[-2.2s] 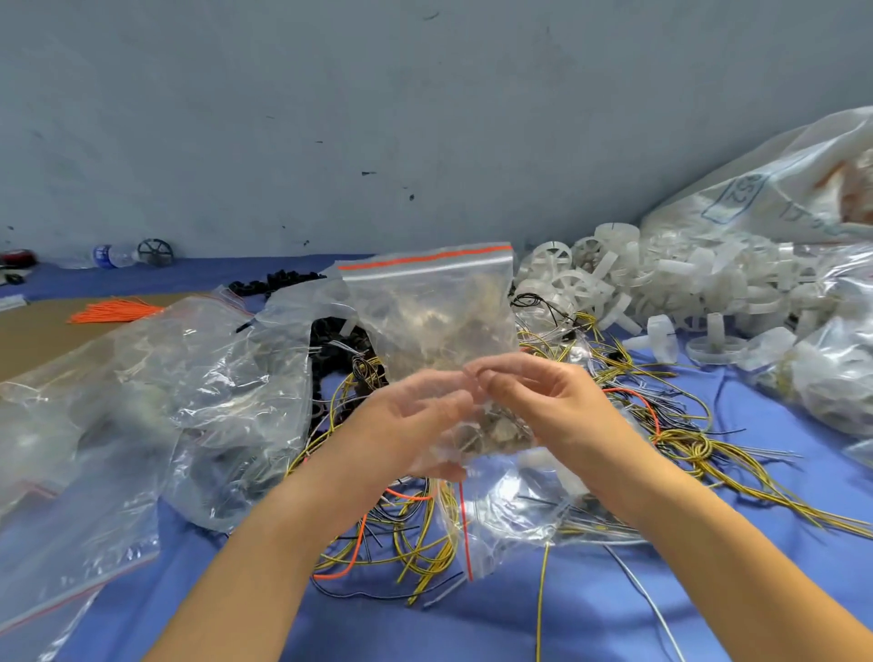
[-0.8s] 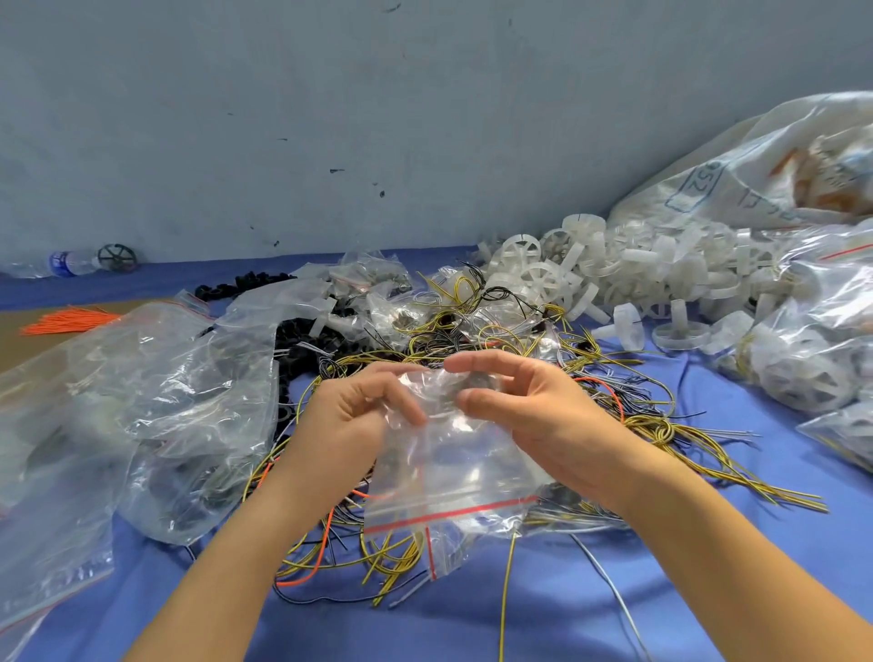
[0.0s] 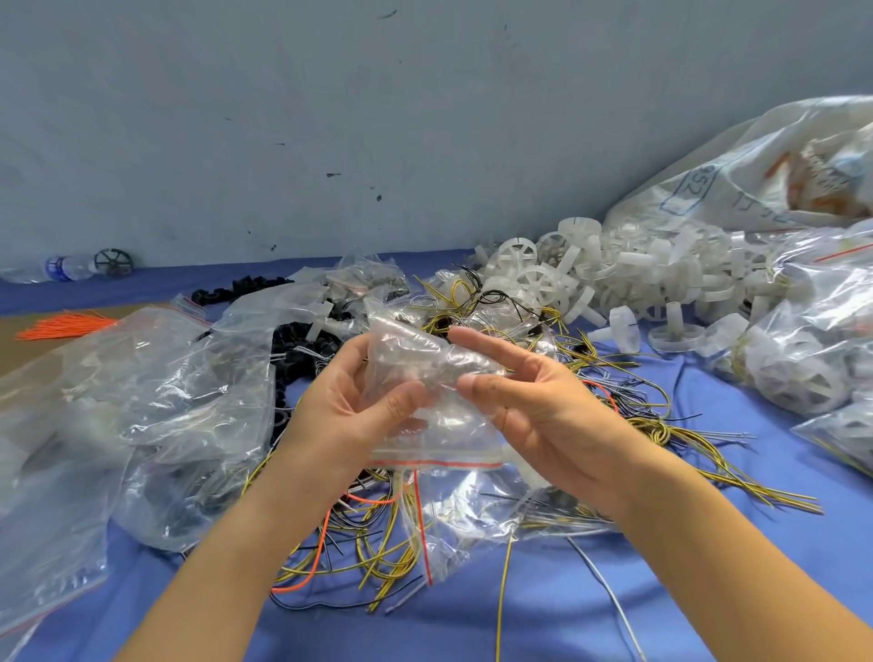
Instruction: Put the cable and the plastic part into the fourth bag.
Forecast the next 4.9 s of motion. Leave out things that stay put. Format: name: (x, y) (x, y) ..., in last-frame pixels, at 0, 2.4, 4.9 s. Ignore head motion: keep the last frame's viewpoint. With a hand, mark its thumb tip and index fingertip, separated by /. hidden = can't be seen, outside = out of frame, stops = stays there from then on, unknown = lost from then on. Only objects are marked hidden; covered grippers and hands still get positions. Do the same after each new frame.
small zip bag of metal parts: (431, 396) (349, 477) hidden
zip bag with white plastic wheels: (477, 502) (542, 467) hidden
left hand: (422, 394)/(412, 345) (342, 464)/(365, 441) unknown
right hand: (465, 393)/(447, 337) (447, 455)/(431, 465) unknown

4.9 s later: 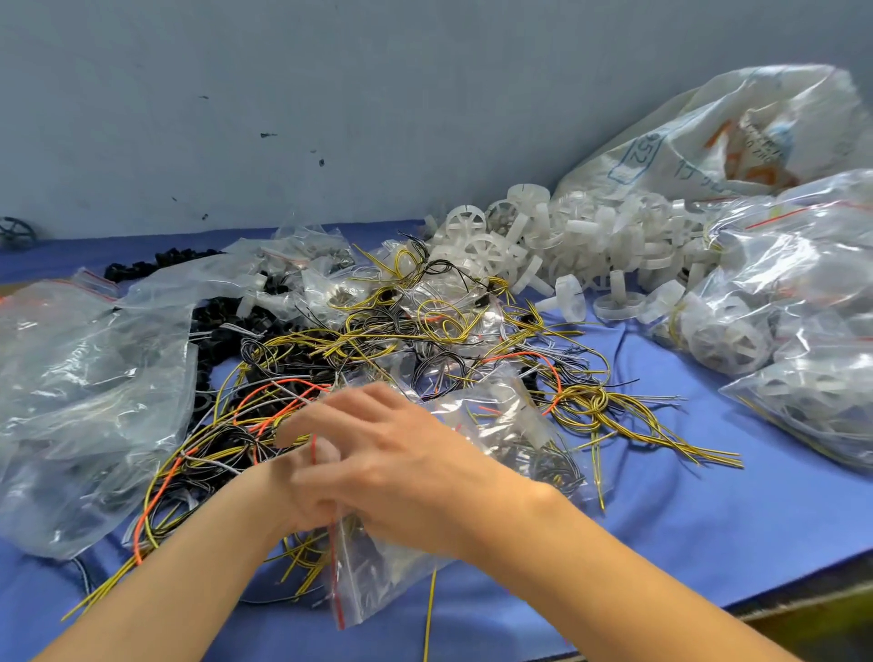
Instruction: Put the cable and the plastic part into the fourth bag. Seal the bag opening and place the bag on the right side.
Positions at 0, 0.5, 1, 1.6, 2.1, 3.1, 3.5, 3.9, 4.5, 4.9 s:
small zip bag of metal parts: hidden hidden (440, 509) (423, 412) (405, 333) (370, 438) (344, 448) (343, 464) (348, 462) (359, 462)
zip bag with white plastic wheels: hidden (451, 489) (441, 485) (426, 391) (413, 304) (382, 376) (368, 380) (368, 390) stops

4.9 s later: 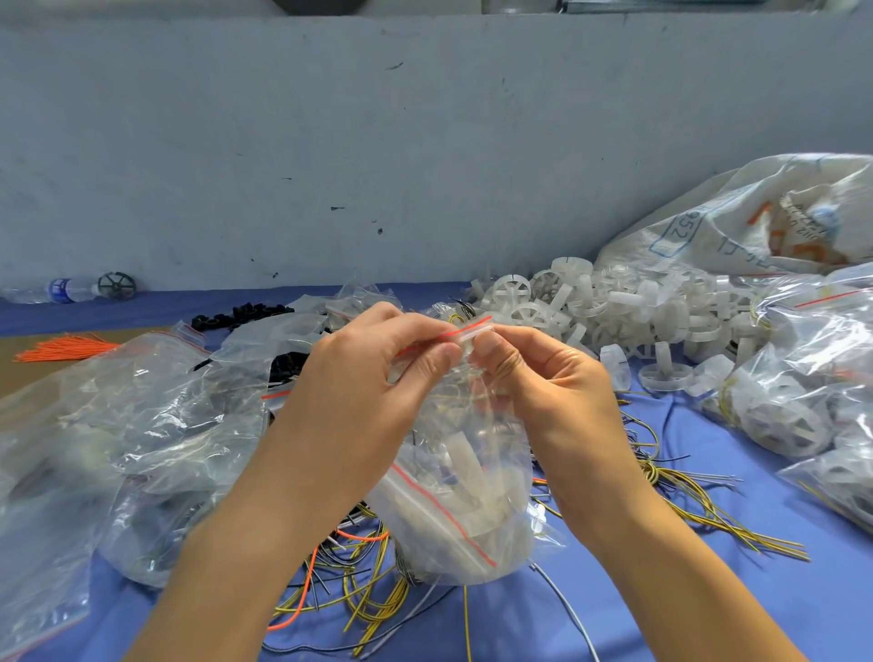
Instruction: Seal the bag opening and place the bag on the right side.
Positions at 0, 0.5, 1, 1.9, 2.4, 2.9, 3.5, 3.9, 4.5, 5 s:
small zip bag of metal parts: (436, 521) (437, 522) (440, 527) (467, 490) stops
zip bag with white plastic wheels: (450, 457) (451, 458) (454, 458) (470, 435) (473, 453) stops
left hand: (461, 347)/(468, 334) (470, 358)/(446, 362) (469, 339)/(465, 344) (391, 349)/(395, 351) (411, 357)/(412, 344) (405, 344)/(413, 336) (405, 352)/(415, 339) (399, 354)/(410, 341) (425, 355)/(434, 345) (425, 363)/(435, 345)
right hand: (479, 344)/(461, 340) (470, 347)/(455, 347) (477, 339)/(458, 339) (557, 309)/(555, 306) (440, 360)/(442, 339) (443, 350)/(440, 341) (450, 338)/(439, 333) (457, 324)/(448, 331) (438, 351)/(431, 343) (441, 356)/(424, 319)

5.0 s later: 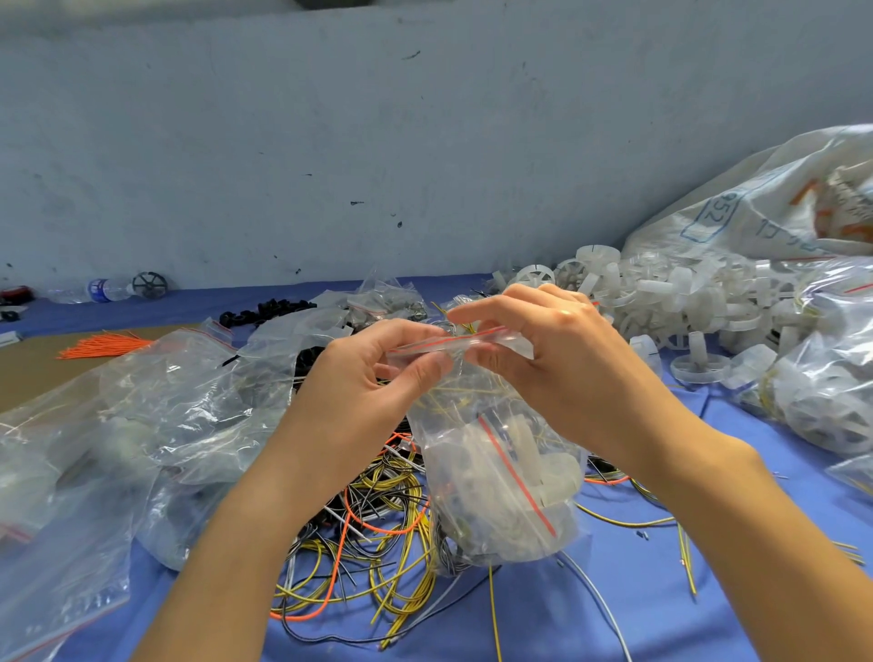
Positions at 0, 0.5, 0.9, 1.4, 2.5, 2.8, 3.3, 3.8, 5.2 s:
small zip bag of metal parts: (491, 487) (492, 490) (493, 493) (486, 497) (453, 518) (448, 523) (484, 495) (531, 458) outside
zip bag with white plastic wheels: (494, 448) (494, 449) (497, 450) (491, 448) (471, 448) (469, 454) (484, 424) (531, 384) outside
left hand: (448, 356)/(458, 338) (449, 349)/(460, 334) (456, 345)/(461, 338) (451, 344)/(457, 341) (463, 335)/(469, 333) (475, 322)/(486, 333) (420, 347)/(428, 354) (416, 329)/(422, 329) outside
right hand: (464, 349)/(447, 311) (460, 348)/(451, 318) (462, 342)/(458, 334) (476, 333)/(467, 331) (463, 323)/(453, 322) (447, 314)/(442, 321) (517, 271)/(515, 280) (592, 235)/(591, 245) outside

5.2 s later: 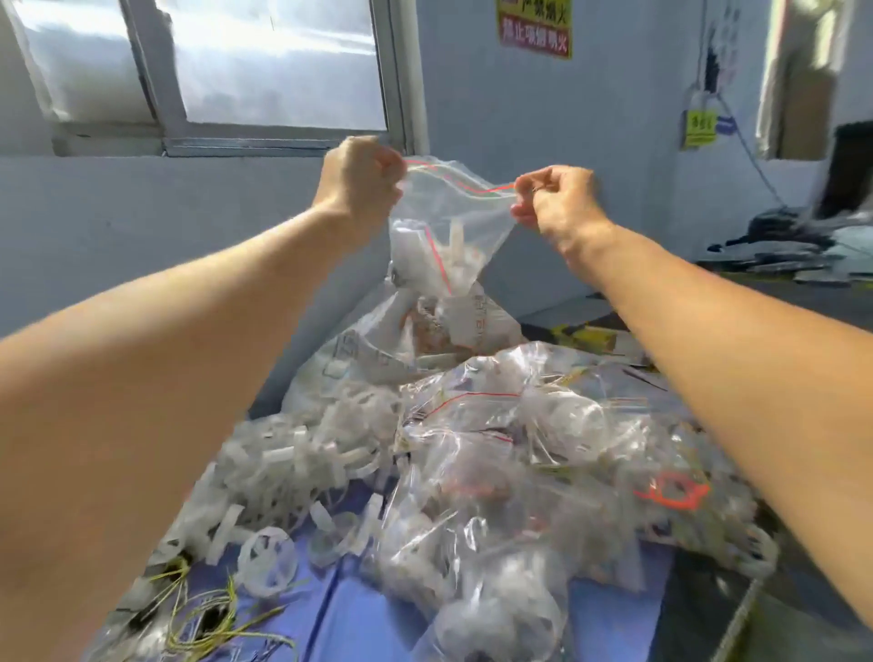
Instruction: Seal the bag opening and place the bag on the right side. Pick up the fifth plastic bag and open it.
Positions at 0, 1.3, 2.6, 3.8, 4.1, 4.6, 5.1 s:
zip bag with white plastic wheels: (450, 229) (467, 365) hidden hidden hidden hidden hidden
left hand: (391, 181)/(401, 181) (426, 374)/(432, 376) outside unknown
right hand: (532, 188)/(518, 188) (483, 366)/(478, 353) outside outside outside outside outside

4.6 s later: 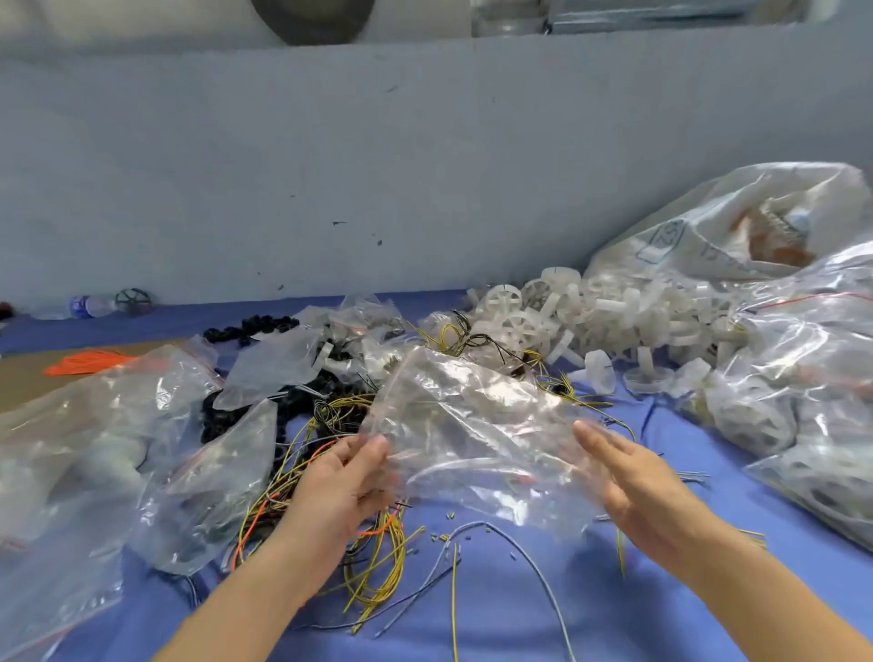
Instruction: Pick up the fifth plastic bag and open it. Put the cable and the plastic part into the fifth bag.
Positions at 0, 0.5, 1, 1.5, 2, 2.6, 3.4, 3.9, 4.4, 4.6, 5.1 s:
empty clear zip bag: (480, 440) (460, 447) (491, 459) (521, 485) (545, 481) (552, 468) (579, 491) (587, 498) stops
coiled yellow cable: hidden hidden hidden (488, 392) (488, 392) (488, 392) (488, 392) (488, 392) (495, 392) (492, 371) (467, 441)
left hand: (387, 442)/(389, 440) (387, 449)/(402, 462) (407, 475)/(404, 500) (399, 482)/(406, 464) (422, 511)/(439, 473) (436, 521)/(480, 486) (367, 426)/(392, 416) (477, 386)/(485, 380) (477, 380)/(471, 374) (475, 351)/(479, 350) (448, 424)/(462, 415)
right hand: (575, 432)/(554, 430) (527, 424)/(515, 444) (586, 411)/(578, 430) (588, 456)/(578, 421) (448, 496)/(453, 460) (506, 450)/(488, 434) (482, 478)/(492, 497) (512, 442)/(494, 427) (548, 417)/(532, 393) (557, 410)/(540, 402) (493, 398)/(478, 407)

